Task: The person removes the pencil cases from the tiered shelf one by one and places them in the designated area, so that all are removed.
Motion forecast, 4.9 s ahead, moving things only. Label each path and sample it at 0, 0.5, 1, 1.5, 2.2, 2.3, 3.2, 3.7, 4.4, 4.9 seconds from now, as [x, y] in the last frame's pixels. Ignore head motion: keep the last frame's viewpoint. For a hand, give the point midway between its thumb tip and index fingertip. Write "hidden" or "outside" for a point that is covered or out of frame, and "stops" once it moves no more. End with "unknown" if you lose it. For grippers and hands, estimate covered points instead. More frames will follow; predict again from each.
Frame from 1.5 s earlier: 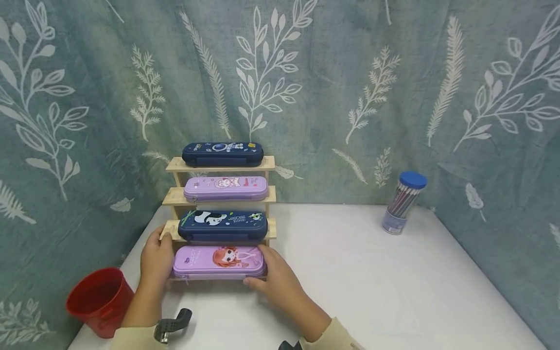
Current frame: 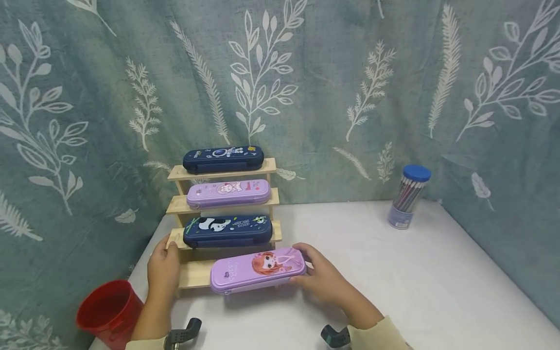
purple pencil case with red-haired girl: [258, 269] [300, 258] [323, 246] [336, 226] [335, 219] stops
right hand: [298, 258] [336, 250] [357, 237] [366, 221] [363, 216] [363, 216] [282, 218] [264, 223] [262, 224] [267, 223]

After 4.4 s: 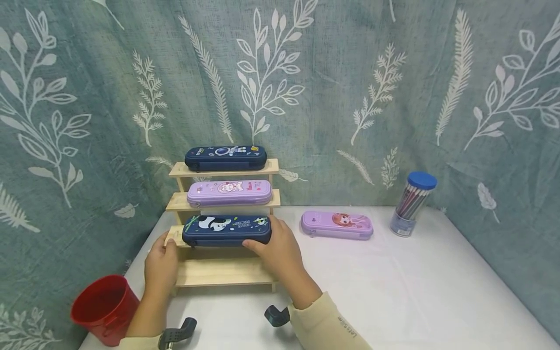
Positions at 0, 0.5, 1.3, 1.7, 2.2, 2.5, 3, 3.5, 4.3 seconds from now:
navy panda pencil case: [227, 229] [232, 229] [259, 226] [283, 225] [315, 223] [330, 226] [341, 246] [345, 243] [355, 246]
right hand: [263, 226] [268, 225] [294, 221] [316, 221] [346, 219] [361, 222] [370, 240] [373, 239] [312, 213]

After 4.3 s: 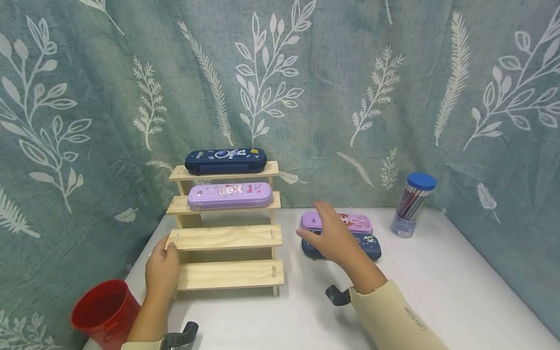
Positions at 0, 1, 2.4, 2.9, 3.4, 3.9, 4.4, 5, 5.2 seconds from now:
lilac bunny pencil case: [230, 194] [229, 196] [243, 204] [270, 221] [301, 232] [328, 240] [337, 261] [343, 271] [344, 270]
right hand: [312, 214] [259, 192] [274, 200] [300, 216] [328, 229] [355, 236] [362, 254] [371, 267] [372, 266]

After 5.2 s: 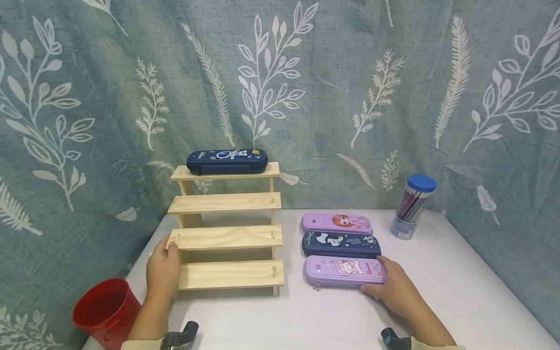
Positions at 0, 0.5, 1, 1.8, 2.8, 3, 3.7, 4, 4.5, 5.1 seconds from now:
lilac bunny pencil case: [345, 270] [344, 271] [314, 266] stops
navy astronaut pencil case: [227, 161] [227, 161] [227, 161] [227, 161] [226, 162] [226, 162] [232, 166] [240, 174] [264, 200] [300, 229]
right hand: [372, 268] [373, 266] [339, 242] [283, 183] [248, 158] [249, 158] [256, 163] [267, 170] [293, 198] [327, 226]

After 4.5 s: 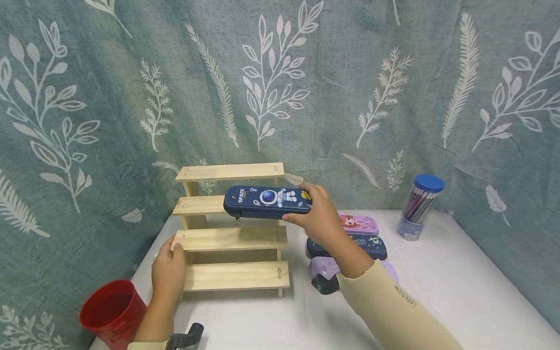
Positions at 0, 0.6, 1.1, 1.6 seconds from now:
navy astronaut pencil case: [269, 201] [305, 230] [331, 255] [347, 293]
right hand: [297, 199] [332, 228] [356, 254] [373, 286]

